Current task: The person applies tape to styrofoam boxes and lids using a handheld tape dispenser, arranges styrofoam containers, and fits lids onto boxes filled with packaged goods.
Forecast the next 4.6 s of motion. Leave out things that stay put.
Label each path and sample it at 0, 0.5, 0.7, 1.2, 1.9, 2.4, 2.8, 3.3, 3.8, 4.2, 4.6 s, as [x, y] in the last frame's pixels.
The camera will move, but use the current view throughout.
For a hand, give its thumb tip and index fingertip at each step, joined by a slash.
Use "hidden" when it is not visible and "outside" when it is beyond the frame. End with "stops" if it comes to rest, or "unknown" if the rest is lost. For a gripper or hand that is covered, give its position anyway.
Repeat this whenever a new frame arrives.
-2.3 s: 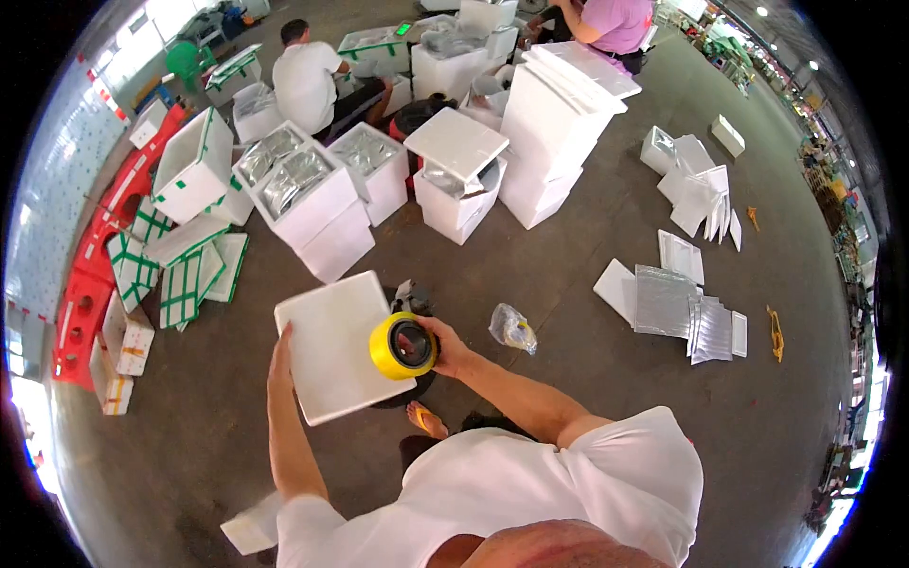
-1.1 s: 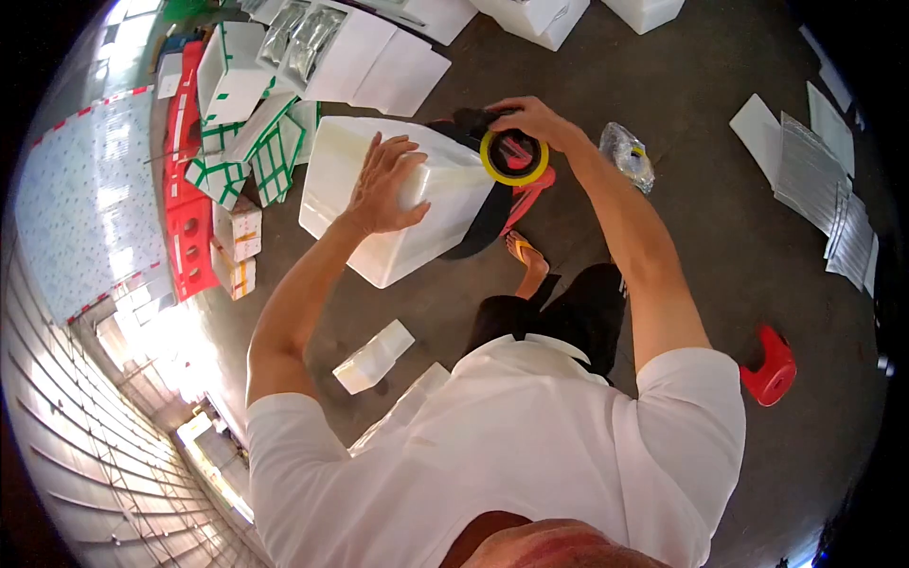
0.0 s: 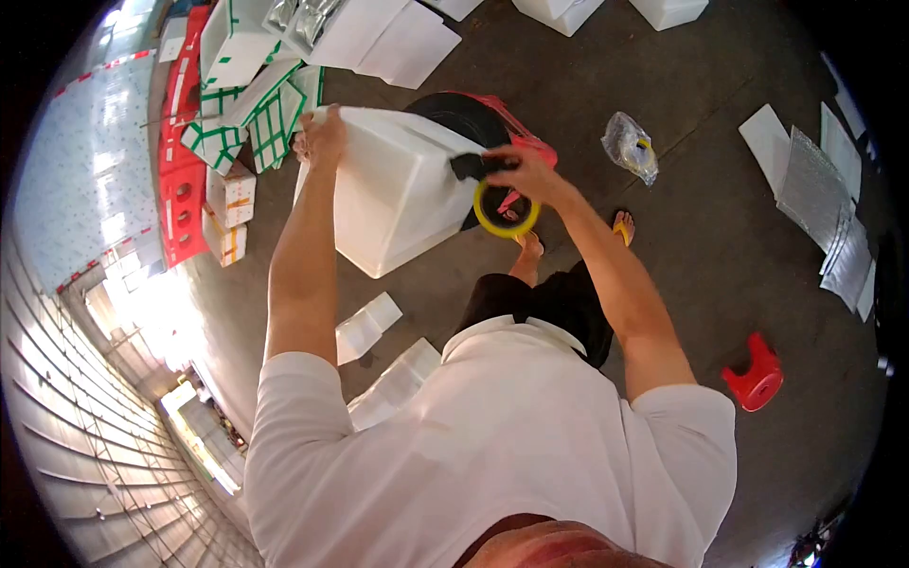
tape dispenser with yellow roll: [503, 200] [492, 144] [531, 235] [521, 218] [474, 165] [466, 175] [492, 207] [535, 186] [498, 248] [488, 165] [466, 122]
closed white styrofoam box: [391, 185] [407, 164] [407, 165] [402, 157] [384, 166] [379, 176] [389, 187] [397, 175] [408, 153] [397, 158] [389, 151]
round black turntable: [454, 135] [461, 196] [471, 152] [478, 155] [464, 157] [459, 154] [457, 130] [477, 144] [480, 150] [471, 133] [463, 203]
left hand: [339, 105]/[309, 111] [441, 217]/[443, 163] [453, 191]/[449, 138] [386, 83]/[354, 69] [410, 117]/[391, 81] [381, 109]/[364, 85] [339, 109]/[309, 112] [439, 143]/[424, 110] [383, 75]/[351, 73] [349, 74]/[318, 84] [378, 76]/[349, 70]
right hand: [492, 179]/[484, 156] [478, 129]/[473, 114] [514, 206]/[504, 183] [510, 189]/[502, 166] [473, 144]/[477, 126] [453, 157]/[454, 137] [481, 183]/[474, 158] [515, 166]/[504, 142] [483, 230]/[478, 205] [507, 154]/[537, 142] [488, 104]/[516, 88]

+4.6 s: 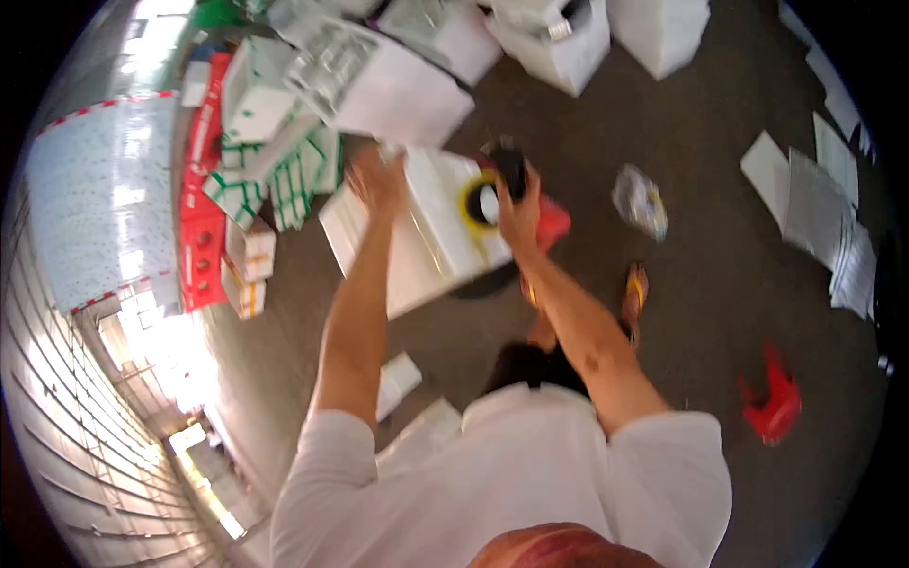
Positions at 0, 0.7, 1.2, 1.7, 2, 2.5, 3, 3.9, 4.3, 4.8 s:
tape dispenser with yellow roll: [489, 199] [573, 239] [549, 229] [541, 257] [547, 258] [563, 266] [552, 256] [515, 252] [373, 159] [408, 264]
closed white styrofoam box: [416, 227] [452, 227] [460, 214] [434, 235] [437, 240] [450, 240] [453, 230] [414, 234] [372, 253] [341, 290]
round black turntable: [483, 270] [521, 230] [520, 217] [516, 202] [514, 204] [520, 207] [527, 216] [477, 205] [428, 310] [428, 310]
left hand: [403, 151]/[375, 144] [461, 259]/[475, 230] [463, 247]/[473, 222] [380, 167]/[362, 154] [398, 186]/[378, 168] [425, 183]/[409, 163] [426, 173]/[405, 151] [352, 161]/[328, 173] [307, 255]/[341, 240] [335, 325]/[342, 315]
right hand: [509, 181]/[534, 164] [575, 220]/[576, 204] [538, 205]/[531, 191] [530, 244]/[525, 226] [535, 245]/[528, 227] [551, 251]/[543, 233] [542, 243]/[537, 224] [536, 229]/[546, 219] [381, 139]/[376, 141] [406, 231]/[391, 234]

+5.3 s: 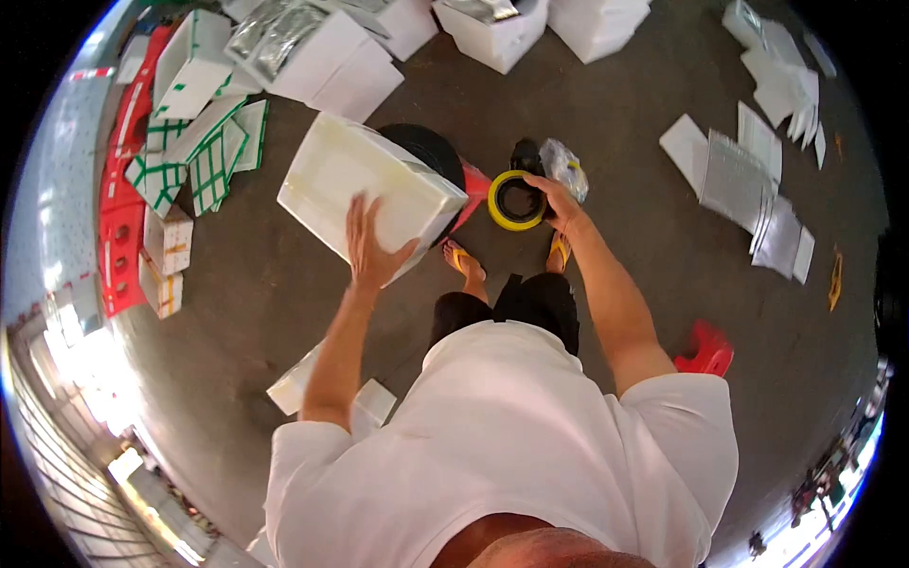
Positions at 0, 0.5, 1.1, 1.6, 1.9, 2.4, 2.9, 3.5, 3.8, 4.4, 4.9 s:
tape dispenser with yellow roll: [518, 196] [512, 199] [513, 190] [479, 156] [500, 222] [502, 215] [479, 197] [496, 219] [479, 210] [517, 201] [467, 173]
closed white styrofoam box: [371, 192] [413, 178] [415, 170] [415, 166] [379, 186] [405, 159] [393, 178] [385, 195] [394, 190] [396, 173] [390, 170]
round black turntable: [423, 163] [463, 150] [438, 131] [457, 188] [428, 168] [437, 192] [430, 163] [416, 161] [413, 147] [413, 136] [418, 188]
left hand: [411, 233]/[371, 199] [448, 207]/[457, 181] [448, 163]/[446, 142] [427, 117]/[423, 92] [348, 113]/[329, 102] [412, 121]/[392, 97] [380, 126]/[360, 96] [343, 126]/[308, 122] [376, 142]/[355, 126] [437, 141]/[416, 114] [404, 123]/[382, 90]
right hand: [526, 177]/[518, 178] [516, 176]/[514, 167] [499, 183]/[487, 169] [474, 148]/[469, 135] [491, 208]/[485, 190] [489, 196]/[481, 178] [468, 186]/[461, 170] [492, 209]/[495, 196] [499, 188]/[509, 182] [504, 188]/[492, 168] [461, 163]/[454, 148]

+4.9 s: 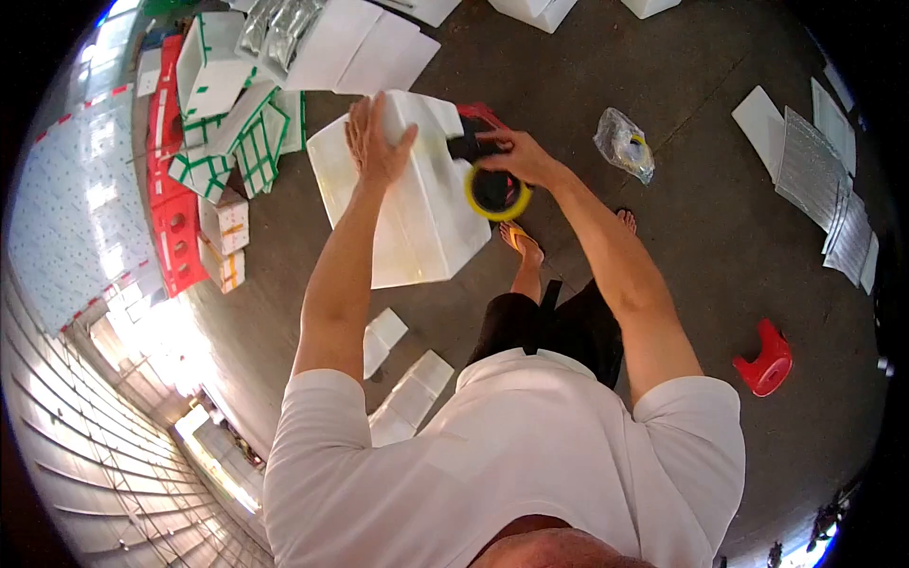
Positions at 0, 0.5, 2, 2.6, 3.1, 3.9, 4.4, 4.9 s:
tape dispenser with yellow roll: [494, 185] [490, 174] [538, 197] [649, 230] [464, 152] [353, 271] [380, 355] [418, 323]
closed white styrofoam box: [403, 189] [396, 192] [398, 211] [358, 233] [331, 263] [358, 434] [372, 443] [404, 363]
round black turntable: [457, 176] [468, 231] [438, 141] stops
left hand: [414, 129]/[379, 95] [434, 230]/[428, 179] [377, 145]/[339, 155] [311, 249]/[306, 246] [309, 261]/[315, 249] [378, 409]/[388, 398] [410, 426]/[417, 420] [430, 376]/[433, 368]
right hand: [486, 174]/[479, 153] [480, 155]/[476, 131] [540, 184]/[551, 166] [671, 225]/[661, 213] [482, 168]/[465, 156] [356, 275]/[360, 265] [380, 356]/[382, 351] [420, 325]/[423, 326]

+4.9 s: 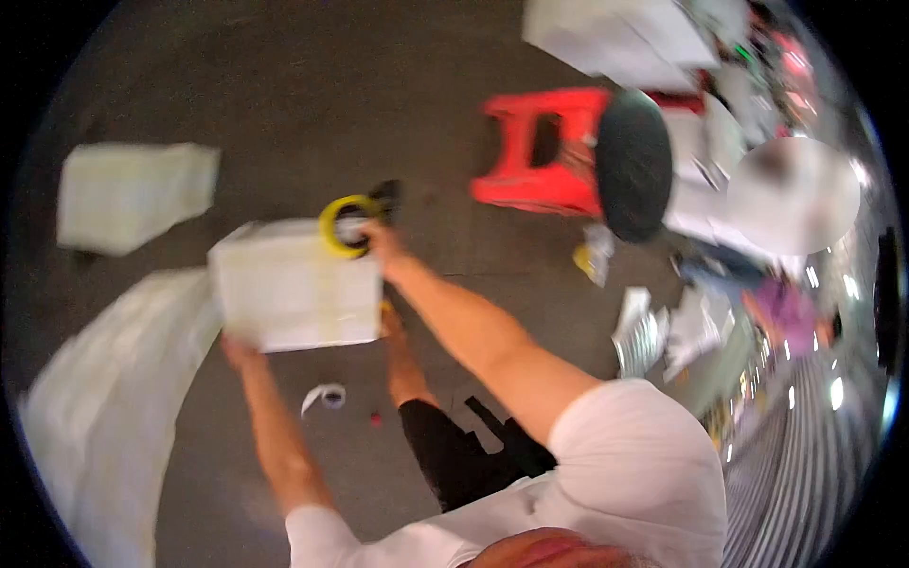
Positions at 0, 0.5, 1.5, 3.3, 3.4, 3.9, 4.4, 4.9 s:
tape dispenser with yellow roll: [354, 224] [509, 303] [652, 387] [680, 308] [685, 308] [709, 287] [702, 251] [748, 157]
closed white styrofoam box: [295, 284] [252, 243] hidden [308, 244] stops
round black turntable: [633, 165] [633, 165] [630, 154] [595, 134] stops
left hand: [227, 338]/[234, 326] [355, 314]/[354, 315] [638, 231]/[631, 229] [667, 249]/[663, 250] [677, 216]/[671, 220] [698, 155]/[689, 155] [681, 149]/[675, 147] [686, 45]/[680, 47]
right hand: [359, 231]/[354, 236] [542, 317]/[530, 316] [662, 390]/[650, 384] [688, 310]/[678, 307] [693, 311]/[683, 307] [716, 291]/[708, 285] [711, 255]/[701, 255] [753, 160]/[745, 156]

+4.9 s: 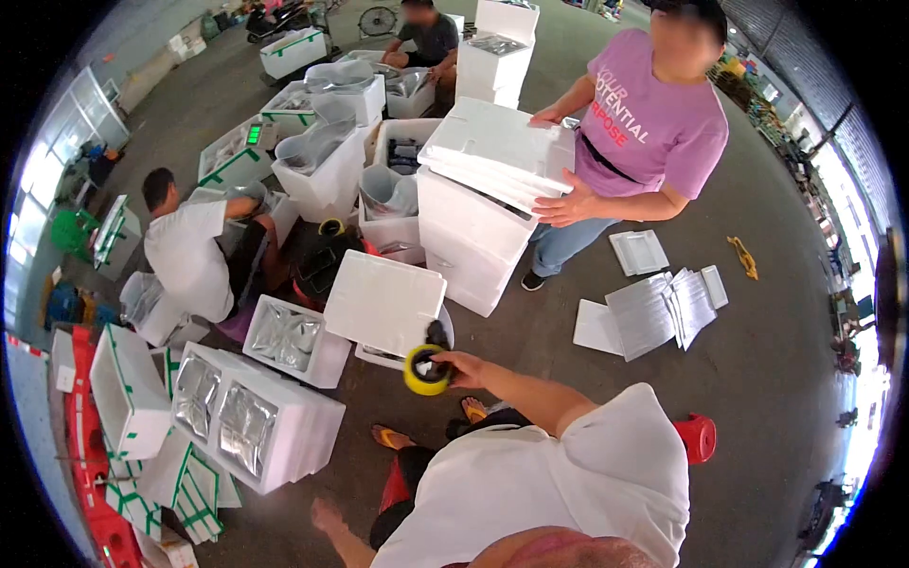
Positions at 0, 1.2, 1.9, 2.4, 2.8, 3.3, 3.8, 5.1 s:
tape dispenser with yellow roll: [429, 366] [308, 382] [433, 526] [452, 505] [524, 380] [422, 316] [417, 302] [600, 453]
open styrofoam box with foil packs: [256, 429] [302, 430] [422, 542] [425, 555] stops
white styrofoam lid: [504, 139] [504, 139] [504, 139] [504, 139] [504, 139] [504, 139] [504, 139] [541, 506]
left hand: [312, 491]/[316, 486] [281, 489]/[280, 488] outside outside [420, 551]/[404, 549] [458, 558]/[454, 556] [483, 552]/[478, 550] [527, 567]/[511, 554]
right hand: [432, 357]/[428, 361] [305, 374]/[307, 374] [431, 521]/[418, 516] [455, 498]/[453, 499] [529, 377]/[521, 376] [425, 312]/[422, 315] [418, 298]/[422, 296] [611, 450]/[600, 438]

